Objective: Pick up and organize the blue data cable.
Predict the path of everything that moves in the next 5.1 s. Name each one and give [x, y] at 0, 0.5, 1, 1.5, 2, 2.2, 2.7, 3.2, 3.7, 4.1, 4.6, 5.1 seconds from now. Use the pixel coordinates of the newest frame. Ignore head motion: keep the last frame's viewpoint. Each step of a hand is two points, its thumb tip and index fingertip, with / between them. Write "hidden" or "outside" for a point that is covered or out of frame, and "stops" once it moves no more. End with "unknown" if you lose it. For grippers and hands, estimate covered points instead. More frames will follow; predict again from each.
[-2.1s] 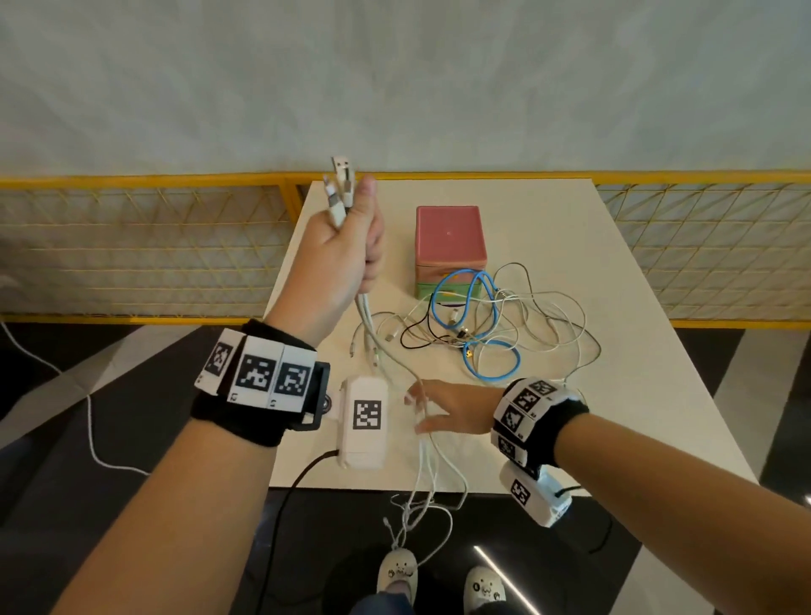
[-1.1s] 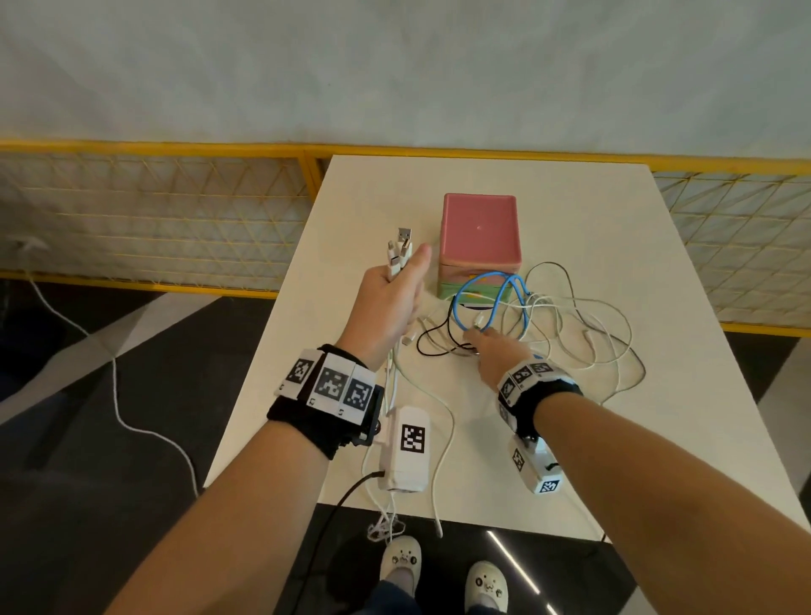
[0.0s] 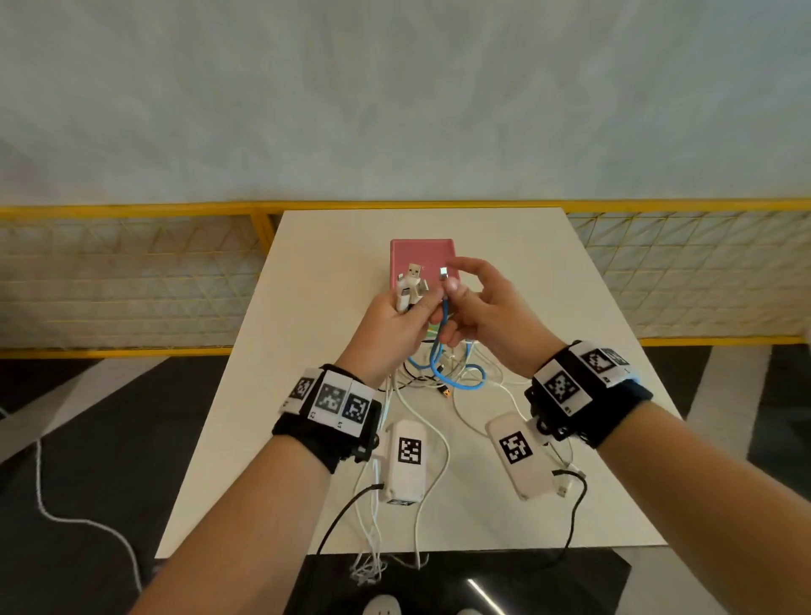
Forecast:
bundle of white cables: [390, 387] [393, 372] [369, 376] [370, 364] [353, 362] [374, 359] [338, 331] [338, 339] [355, 403] [414, 415] [429, 414] [388, 436]
blue data cable: [446, 355] [426, 327] [432, 328] [453, 279] [449, 280] [438, 308] [424, 227] [428, 249] [503, 454] [488, 468] [452, 484] [427, 473]
left hand: [437, 285]/[431, 317] [406, 248]/[417, 296] [432, 263]/[449, 278] [404, 222]/[409, 263] [380, 240]/[375, 180] [427, 257]/[435, 269] [347, 176]/[364, 195] [359, 185]/[381, 218] [418, 264]/[450, 309] [480, 267]/[527, 308] [435, 253]/[437, 364] [429, 271]/[413, 355]
right hand: [448, 278]/[443, 266] [435, 349]/[429, 356] [456, 294]/[458, 315] [467, 291]/[467, 312] [445, 259]/[450, 278] [438, 236]/[438, 244] [464, 240]/[459, 246] [459, 259]/[445, 224] [452, 391]/[489, 406] [412, 363]/[400, 390] [406, 394]/[411, 403] [481, 517]/[461, 453]

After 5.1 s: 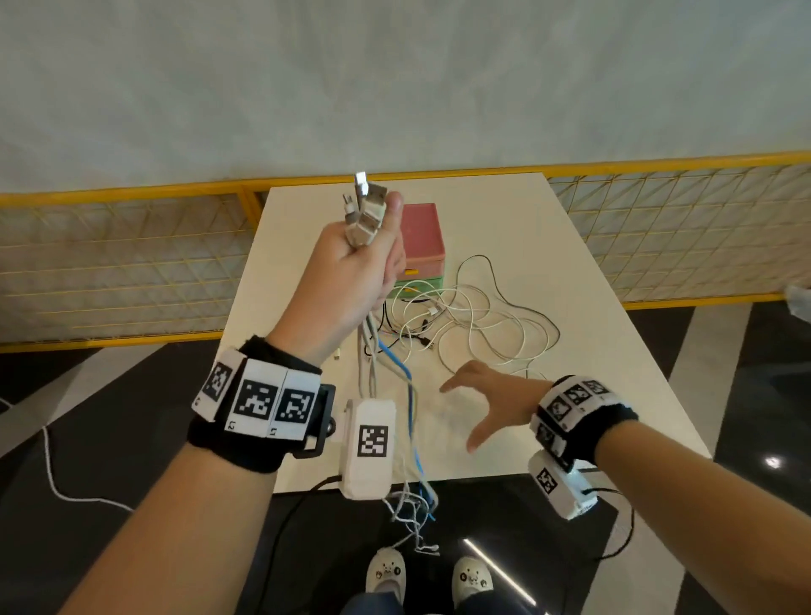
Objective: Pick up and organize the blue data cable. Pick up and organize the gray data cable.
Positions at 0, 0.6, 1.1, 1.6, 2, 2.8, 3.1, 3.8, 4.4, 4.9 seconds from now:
bundle of white cables: [367, 342] [399, 354] [404, 352] [409, 355] [410, 338] [372, 337] [336, 301] [342, 297] [358, 309] [335, 310]
blue data cable: [408, 387] [424, 374] [438, 386] [435, 380] [433, 365] [383, 348] [362, 320] [361, 315] [364, 322] [353, 401]
gray data cable: [513, 304] [533, 299] [515, 271] [476, 320] [449, 312] [429, 255] [409, 197] [404, 186] [413, 209] [297, 172]
left hand: [397, 196]/[386, 270] [437, 244]/[427, 295] [425, 243]/[434, 303] [450, 257]/[461, 270] [428, 227]/[432, 268] [425, 229]/[431, 258] [346, 166]/[356, 204] [374, 167]/[376, 190] [393, 199]/[402, 208] [380, 202]/[381, 161]
right hand: [465, 443]/[446, 393] [531, 383]/[530, 387] [491, 334]/[479, 326] [456, 280]/[449, 291] [434, 294]/[421, 306] [429, 247]/[429, 268] [464, 246]/[469, 267] [441, 223]/[443, 245] [417, 203]/[417, 217] [415, 212]/[416, 230]

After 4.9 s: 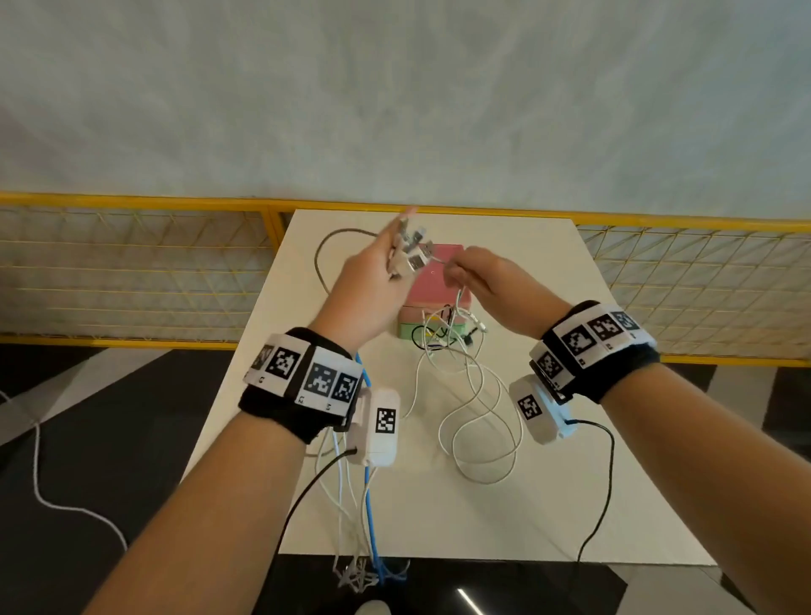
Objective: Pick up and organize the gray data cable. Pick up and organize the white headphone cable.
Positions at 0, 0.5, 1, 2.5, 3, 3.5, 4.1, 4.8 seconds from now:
bundle of white cables: [357, 368] [361, 356] [350, 350] [447, 478] [444, 456] [385, 389] [388, 384] [410, 378]
blue data cable: [367, 476] [380, 375] [367, 372] [437, 570] [440, 534] [412, 418] [405, 405] [419, 399]
gray data cable: [340, 233] [438, 245] [447, 227] [464, 548] [465, 545] [407, 420] hidden hidden
left hand: [417, 258]/[423, 215] [400, 226]/[414, 231] [396, 223]/[395, 253] [459, 299]/[469, 347] [472, 315]/[476, 360] [365, 250]/[365, 309] [417, 276]/[391, 308] [446, 273]/[458, 300]
right hand: [451, 269]/[451, 286] [462, 270]/[456, 286] [471, 274]/[464, 270] [420, 379]/[430, 412] [415, 379]/[420, 398] [419, 459]/[421, 453] [515, 363]/[509, 358] [469, 353]/[442, 328]

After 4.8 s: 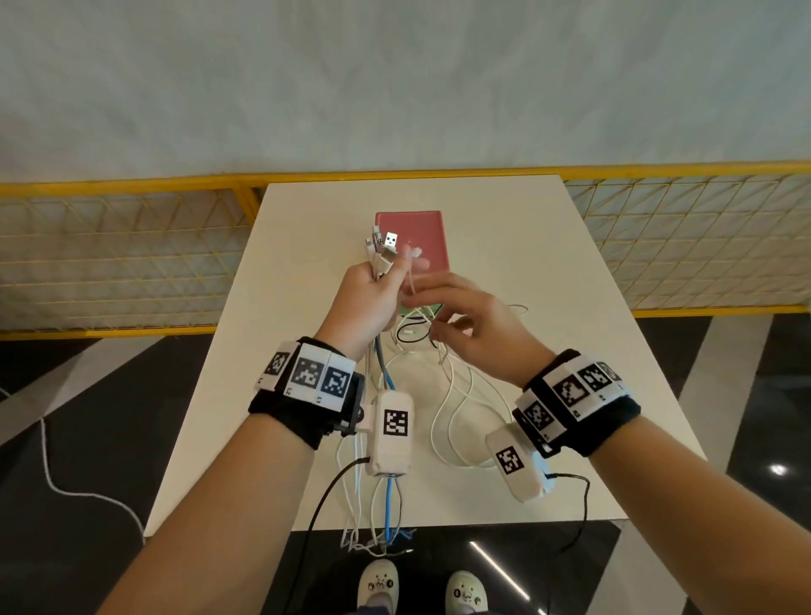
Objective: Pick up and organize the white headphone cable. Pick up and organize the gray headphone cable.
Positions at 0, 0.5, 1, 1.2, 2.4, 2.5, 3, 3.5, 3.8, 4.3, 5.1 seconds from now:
bundle of white cables: [378, 358] [369, 355] [358, 346] [329, 326] [349, 365] [340, 359] [348, 368] [279, 348] [294, 372] [349, 426] [257, 426]
blue data cable: [388, 378] [383, 382] [371, 369] [353, 353] [358, 379] [356, 376] [359, 382] [301, 371] [320, 392] [373, 489] [316, 482]
white data cable: [456, 399] [451, 422] [445, 426] [447, 403] [442, 280] [431, 230] [453, 286] [409, 206] [456, 286] [441, 561] [421, 461]
left hand: [407, 245]/[425, 273] [393, 231]/[413, 254] [348, 200]/[367, 235] [307, 172]/[288, 242] [430, 238]/[424, 268] [399, 208]/[397, 242] [423, 233]/[422, 249] [279, 179]/[291, 205] [358, 233]/[354, 270] [412, 282]/[392, 356] [232, 195]/[244, 313]
right hand: [437, 327]/[406, 304] [423, 350]/[411, 323] [419, 347]/[416, 368] [431, 345]/[441, 368] [434, 230]/[436, 251] [450, 232]/[450, 253] [438, 226]/[434, 248] [489, 233]/[474, 250] [457, 308]/[498, 334] [409, 358]/[402, 347] [440, 463]/[442, 447]

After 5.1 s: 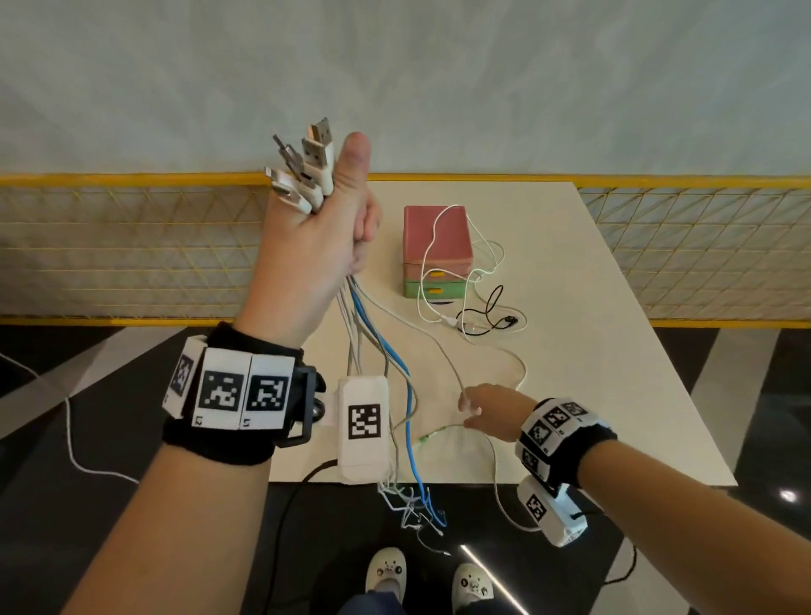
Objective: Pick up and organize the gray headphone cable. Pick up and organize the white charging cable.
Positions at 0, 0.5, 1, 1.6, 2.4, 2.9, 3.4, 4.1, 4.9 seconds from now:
bundle of white cables: [355, 317] [358, 356] [362, 368] [338, 348] [340, 384] [348, 401] [408, 370] [367, 317] [364, 311]
blue data cable: [398, 363] [392, 395] [394, 409] [388, 397] [386, 421] [386, 438] [434, 406] [391, 342] [390, 338]
white data cable: [463, 387] [430, 426] [489, 424] [446, 340] [452, 378] [440, 512] [436, 428] [448, 350] [419, 368]
white charging cable: [454, 273] [454, 273] [454, 273] [454, 273] [454, 273] [454, 273] [454, 273] [454, 273] [446, 223]
left hand: [357, 133]/[352, 227] [379, 181]/[365, 265] [403, 220]/[399, 290] [362, 196]/[386, 229] [385, 241]/[406, 269] [435, 307]/[426, 327] [446, 224]/[458, 289] [373, 195]/[377, 248] [387, 199]/[408, 234]
right hand: [464, 424]/[465, 411] [428, 476]/[419, 477] [431, 422]/[423, 440] [467, 384]/[468, 403] [454, 453]/[427, 472] [463, 465]/[496, 487] [396, 325]/[383, 332] [452, 381]/[430, 345] [438, 292]/[428, 281]

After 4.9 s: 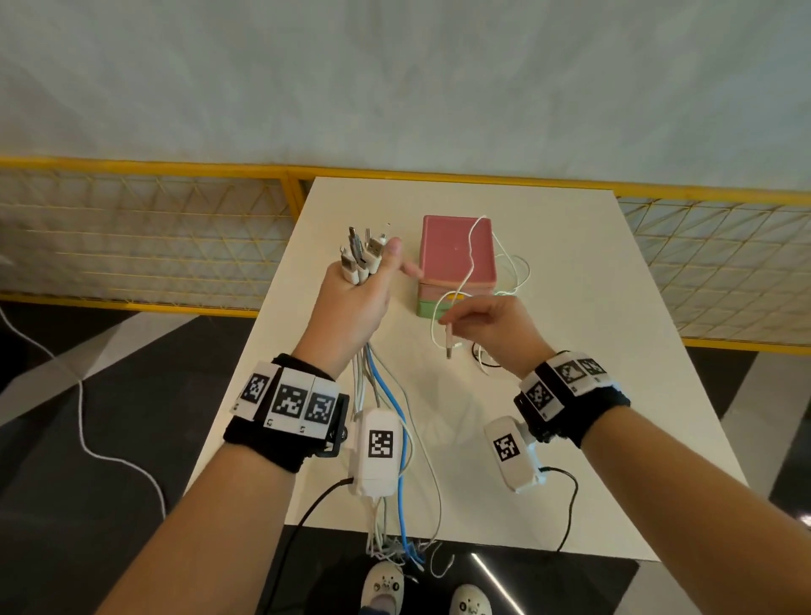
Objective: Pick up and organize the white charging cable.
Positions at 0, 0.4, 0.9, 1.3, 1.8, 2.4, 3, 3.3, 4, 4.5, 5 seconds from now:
bundle of white cables: [365, 368] [418, 384] [437, 385] [396, 342] [416, 353] [396, 347] [411, 377] [384, 375] [463, 466] [495, 488] [491, 472]
blue data cable: [393, 403] [431, 410] [448, 414] [429, 410] [427, 385] [417, 381] [426, 401] [406, 409] [470, 521] [471, 582] [475, 556]
white charging cable: [469, 289] [570, 388] hidden [571, 358] [680, 371] [690, 262] hidden hidden hidden hidden hidden
left hand: [399, 236]/[422, 278] [500, 299]/[503, 283] [483, 244]/[464, 312] [438, 212]/[435, 225] [450, 192]/[462, 245] [427, 173]/[434, 217] [470, 216]/[479, 190] [422, 198]/[450, 219] [574, 315]/[571, 396] [565, 365]/[540, 227] [537, 276]/[571, 285]
right hand: [453, 331]/[443, 319] [492, 296]/[477, 302] [469, 331]/[459, 348] [510, 283]/[508, 305] [512, 218]/[510, 236] [572, 230]/[566, 251] [579, 205]/[558, 226] [582, 363]/[564, 384] [455, 404]/[436, 407] [448, 364]/[473, 428] [437, 356]/[486, 414]

